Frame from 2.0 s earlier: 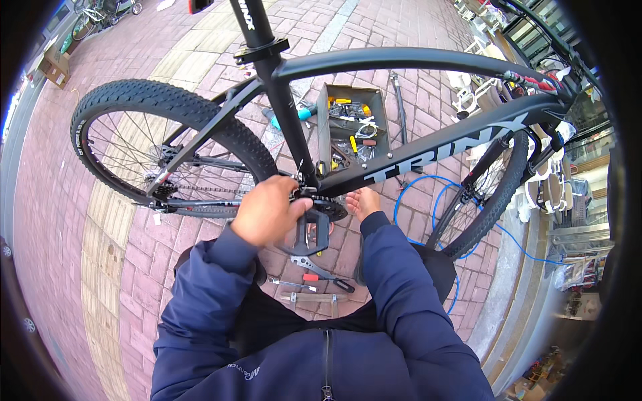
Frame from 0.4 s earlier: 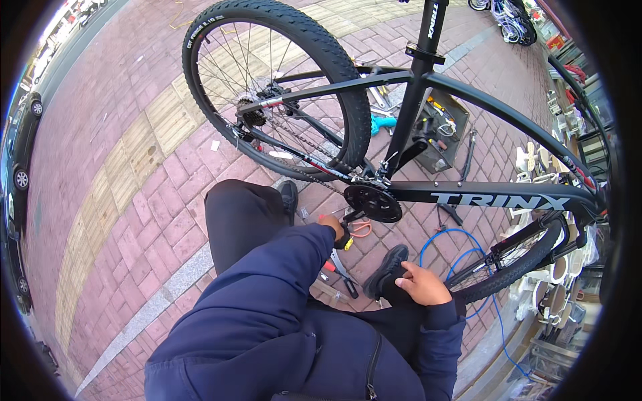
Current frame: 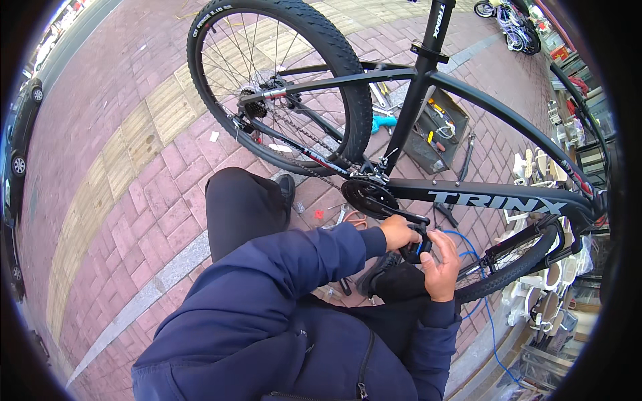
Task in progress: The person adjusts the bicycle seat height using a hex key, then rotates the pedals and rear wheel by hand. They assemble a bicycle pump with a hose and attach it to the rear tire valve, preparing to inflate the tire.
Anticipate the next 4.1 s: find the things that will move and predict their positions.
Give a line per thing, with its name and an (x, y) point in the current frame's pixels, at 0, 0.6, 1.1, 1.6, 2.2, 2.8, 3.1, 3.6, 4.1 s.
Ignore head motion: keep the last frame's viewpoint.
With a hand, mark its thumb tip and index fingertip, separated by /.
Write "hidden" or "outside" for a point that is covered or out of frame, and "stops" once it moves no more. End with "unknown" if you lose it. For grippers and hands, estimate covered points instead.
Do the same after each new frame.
left hand: (421, 238)/(411, 242) (345, 151)/(334, 135) (358, 115)/(335, 81) (352, 118)/(333, 81) (356, 118)/(334, 81) (361, 90)/(346, 81) (363, 88)/(342, 80) (357, 86)/(339, 80) (354, 84)/(335, 80)
right hand: (418, 253)/(434, 232) (302, 211)/(306, 199) (403, 273)/(405, 263) (301, 225)/(306, 208) (364, 218)/(363, 206) (310, 228)/(310, 221) (302, 216)/(303, 207) (370, 220)/(369, 206) (364, 255)/(365, 255)

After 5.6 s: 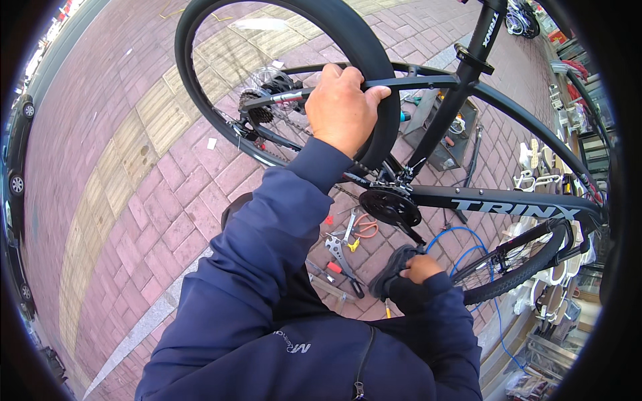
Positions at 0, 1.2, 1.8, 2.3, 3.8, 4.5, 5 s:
black TRINX mountain bike: (429, 142) (436, 133) (433, 137) (432, 137) (418, 144) (467, 138) (416, 143)
left hand: (383, 92)/(359, 88) (387, 91)/(362, 83) (383, 89)/(359, 80) (383, 91)/(358, 82) (343, 104)/(331, 91) (334, 101)/(319, 92) (342, 96)/(328, 88)
right hand: (400, 274)/(409, 271) (412, 268)/(421, 268) (418, 256)/(423, 250) (407, 261)/(415, 252) (572, 92)/(563, 96) (571, 74)/(569, 79) (508, 95)/(502, 97)

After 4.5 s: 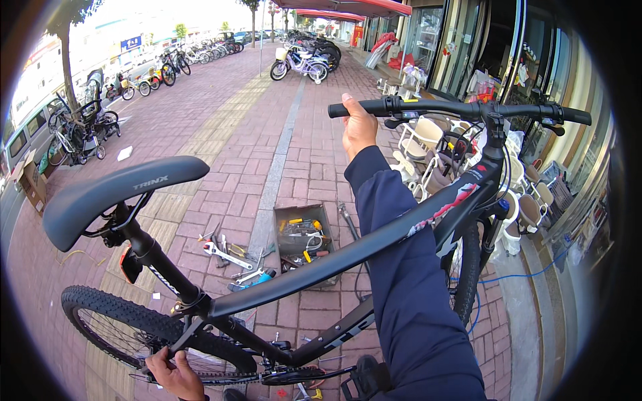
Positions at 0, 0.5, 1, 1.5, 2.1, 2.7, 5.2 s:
black TRINX mountain bike: (271, 321) (258, 333) (263, 323) (268, 321) (264, 327) (254, 343) (250, 340)
left hand: (180, 352)/(169, 349) (182, 346)/(170, 345) (187, 333)/(173, 332) (189, 334)/(174, 335) (190, 333)/(174, 334) (188, 332)/(174, 332) (195, 330)/(177, 330)
right hand: (345, 94)/(351, 98) (302, 208)/(304, 208) (359, 372)/(378, 353) (354, 372)/(370, 358) (252, 392)/(250, 384) (334, 399)/(332, 386) outside/(329, 398)

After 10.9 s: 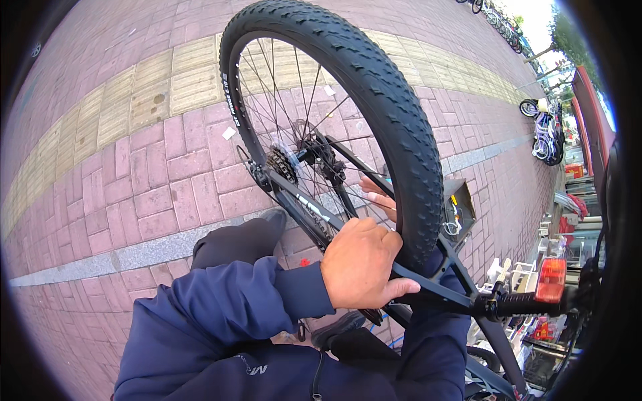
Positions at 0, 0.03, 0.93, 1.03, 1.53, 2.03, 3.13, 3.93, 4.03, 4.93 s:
black TRINX mountain bike: (431, 296) (432, 301) (424, 291) (421, 288) (406, 266) (416, 273) stops
left hand: (411, 287)/(387, 254) (411, 288)/(386, 256) (412, 276)/(389, 244) (412, 270)/(387, 241) (411, 224)/(379, 201) (403, 296)/(397, 288) (375, 335)/(371, 328) (365, 347)/(365, 345) (361, 346)/(363, 346) (345, 355)/(367, 342)
right hand: (366, 201)/(367, 177) (362, 198)/(363, 172) (401, 207)/(397, 192) (429, 235)/(426, 221) (379, 357)/(380, 348) (338, 338)/(341, 333) (231, 324)/(239, 320) (294, 348)/(295, 348) (296, 345)/(301, 347) (377, 388)/(375, 384)

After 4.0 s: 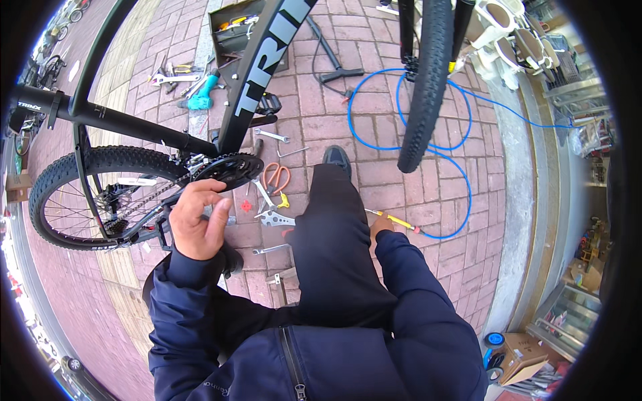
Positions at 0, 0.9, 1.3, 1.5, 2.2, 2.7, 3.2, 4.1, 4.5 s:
small metal socket wrench: hidden (371, 149) (175, 155) (185, 158) (189, 153) (188, 153) (189, 151) (182, 144) (184, 148)
left hand: (225, 200)/(219, 200) (266, 214)/(253, 180) (161, 161)/(159, 130) (166, 164)/(169, 135) (166, 159)/(168, 129) (167, 160)/(175, 131) (171, 159)/(173, 130) (166, 157)/(159, 130) (168, 158)/(165, 131)
right hand: (373, 224)/(381, 218) (370, 170)/(372, 170) (188, 167)/(194, 156) (194, 168)/(198, 157) (199, 161)/(203, 150) (194, 162)/(198, 152) (197, 161)/(203, 152) (185, 147)/(201, 159) (185, 152)/(202, 159)

